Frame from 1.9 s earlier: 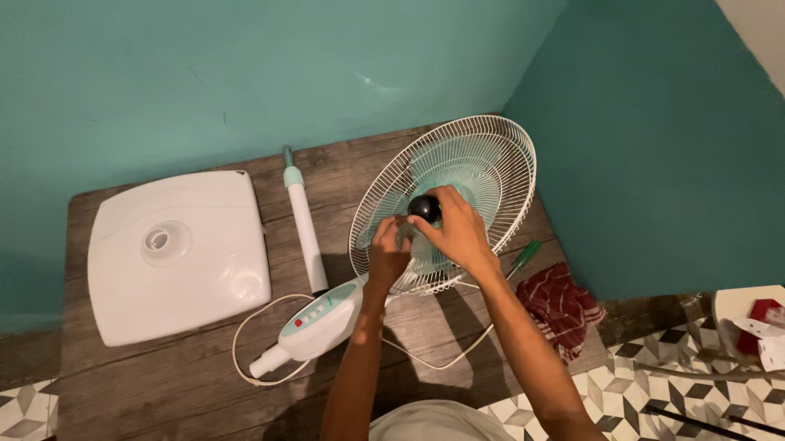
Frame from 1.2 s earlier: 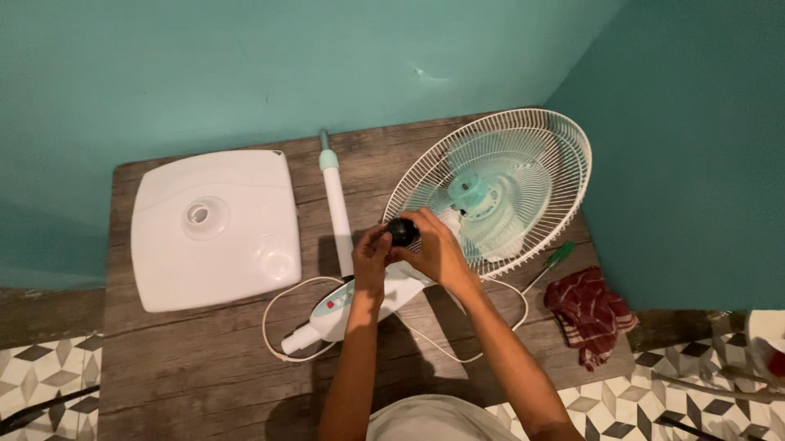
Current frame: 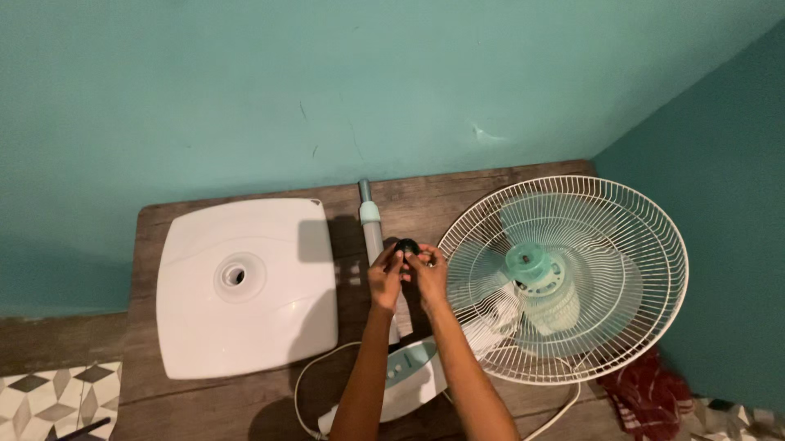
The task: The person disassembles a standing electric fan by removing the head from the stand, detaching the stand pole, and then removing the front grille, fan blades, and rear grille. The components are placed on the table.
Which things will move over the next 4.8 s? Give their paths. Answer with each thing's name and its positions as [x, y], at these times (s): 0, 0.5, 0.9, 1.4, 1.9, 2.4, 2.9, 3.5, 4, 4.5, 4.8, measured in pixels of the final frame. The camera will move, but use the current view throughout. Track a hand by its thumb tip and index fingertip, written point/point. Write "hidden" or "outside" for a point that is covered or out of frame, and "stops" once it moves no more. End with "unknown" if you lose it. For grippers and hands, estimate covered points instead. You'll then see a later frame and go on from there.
black round blade cap: [407, 250] [403, 231] [392, 235] [392, 235] [393, 242] stops
translucent teal fan blade: [527, 261] [527, 261] [527, 261] [527, 261] [527, 261] [527, 261] [527, 261] [527, 261] [522, 269] [530, 280] [534, 289]
white fan head with rear grille: [540, 282] [540, 282] [540, 282] [540, 282] [540, 282] [540, 282] [540, 282] [540, 282] [537, 288] [544, 298] [549, 307]
left hand: [400, 256]/[398, 246] [398, 242]/[391, 232] [397, 248]/[393, 241] [396, 258]/[393, 251] [415, 279]/[413, 271] [464, 307]/[458, 302] [486, 323]/[481, 319] [523, 342]/[508, 318] [535, 376]/[522, 325] [544, 403]/[527, 341] [549, 420]/[530, 349]
right hand: [408, 254]/[417, 247] [406, 227]/[412, 224] [391, 229]/[402, 227] [400, 233]/[407, 235] [432, 252]/[437, 248] [478, 290]/[483, 283] [513, 317]/[510, 311] [559, 339]/[570, 332] [566, 356]/[582, 353] [585, 376]/[608, 372] [615, 383]/[660, 385]

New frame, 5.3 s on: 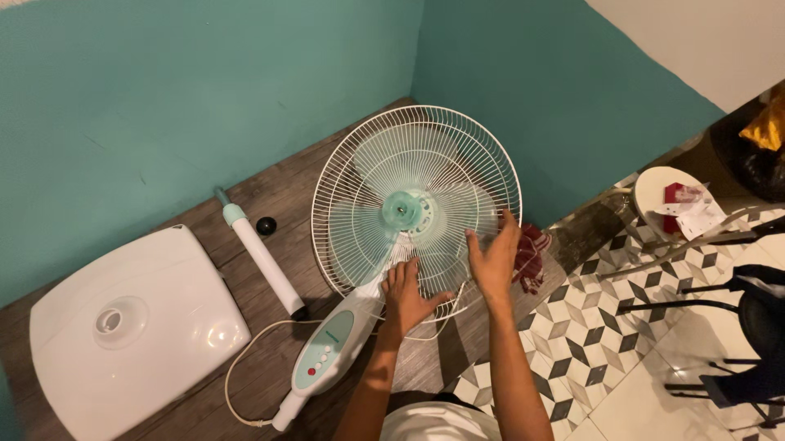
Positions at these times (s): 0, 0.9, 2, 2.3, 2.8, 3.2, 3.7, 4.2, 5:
translucent teal fan blade: [401, 211] [408, 214] [411, 222] [413, 222] [417, 224] [410, 214] [401, 214] [375, 211] [340, 207]
white fan head with rear grille: [415, 217] [421, 219] [424, 224] [425, 225] [427, 228] [420, 221] [417, 218] [407, 215] [396, 207]
left hand: [454, 297]/[416, 256] [438, 255]/[401, 237] [451, 266]/[416, 243] [454, 270]/[419, 247] [456, 272]/[418, 247] [432, 258]/[413, 245] [422, 261]/[408, 259] [396, 256]/[392, 247] [368, 250]/[369, 259]
right hand: [468, 231]/[507, 208] [469, 234]/[508, 212] [424, 243]/[408, 200] [423, 244]/[411, 203] [426, 248]/[416, 205] [417, 236]/[405, 190] [400, 245]/[399, 191] [405, 235]/[417, 201] [385, 222]/[390, 194]

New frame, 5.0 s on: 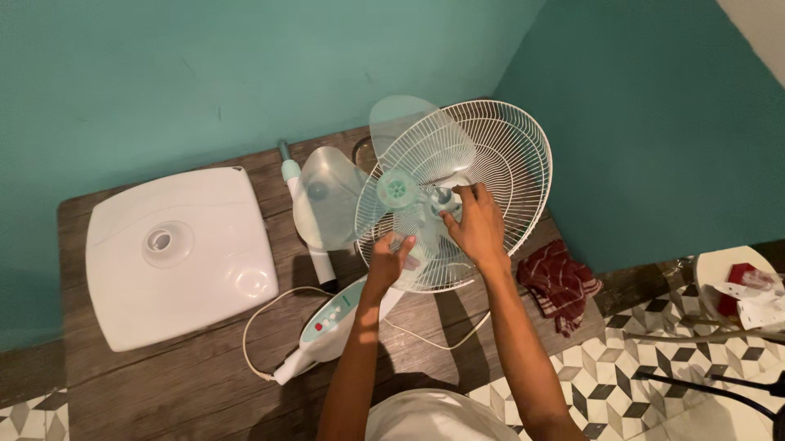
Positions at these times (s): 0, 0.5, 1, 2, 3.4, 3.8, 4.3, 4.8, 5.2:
translucent teal fan blade: [397, 190] [375, 191] [359, 205] [281, 281] [215, 374] [195, 393] [183, 401] stops
left hand: [413, 238]/[411, 247] [396, 242]/[393, 248] [384, 255]/[383, 257] [290, 340]/[293, 334] [192, 436]/[194, 429] outside outside outside outside
right hand: [443, 215]/[456, 190] [435, 220]/[444, 191] [430, 231]/[433, 200] [355, 306]/[359, 289] [273, 416]/[261, 398] [254, 433]/[238, 417] [243, 438]/[227, 421] [245, 439]/[231, 422] [244, 440]/[233, 425]

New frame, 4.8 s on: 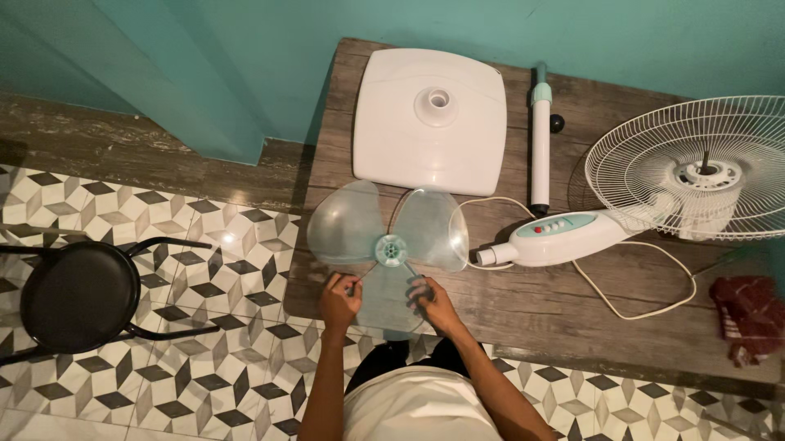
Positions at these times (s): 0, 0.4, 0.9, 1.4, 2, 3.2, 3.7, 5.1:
white fan head with rear grille: [704, 180] [704, 180] [704, 180] [704, 180] [704, 180] [704, 180] [696, 181] [691, 214]
left hand: [360, 282]/[356, 280] [362, 284]/[358, 280] [363, 280]/[360, 278] [431, 268]/[428, 266] [541, 265]/[539, 264] [594, 237]/[598, 230] [592, 219]/[581, 226] [586, 216]/[568, 212]
right hand: [420, 303]/[413, 285] [418, 304]/[412, 288] [425, 303]/[427, 286] [467, 285]/[463, 285] [553, 282]/[547, 281] [688, 258]/[696, 256] [690, 234]/[721, 240] [675, 310]/[699, 300]

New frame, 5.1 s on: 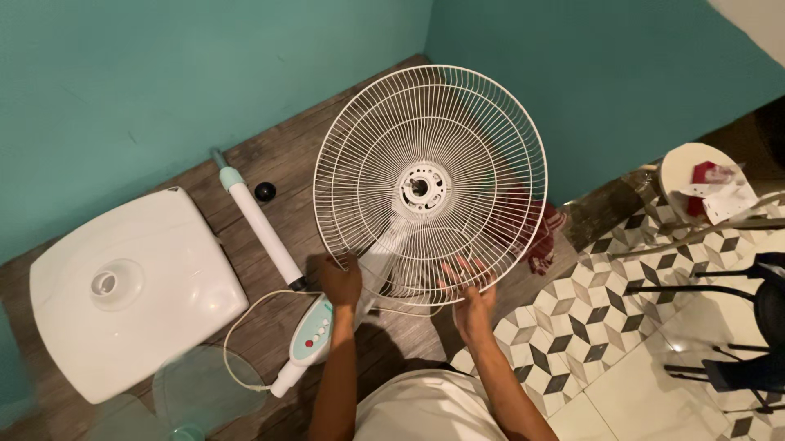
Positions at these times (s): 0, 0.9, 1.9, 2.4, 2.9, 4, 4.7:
white fan head with rear grille: [423, 194] [447, 207] stops
white grille lock nut: [421, 187] [446, 204] stops
left hand: [352, 252]/[339, 255] [365, 269]/[345, 257] [438, 244]/[419, 212] [443, 245]/[423, 212] stops
right hand: [463, 290]/[477, 263] [431, 217]/[461, 185] [435, 221]/[457, 185] [436, 218]/[455, 186] [438, 220]/[450, 188] [446, 228]/[431, 191] [438, 223]/[447, 188]

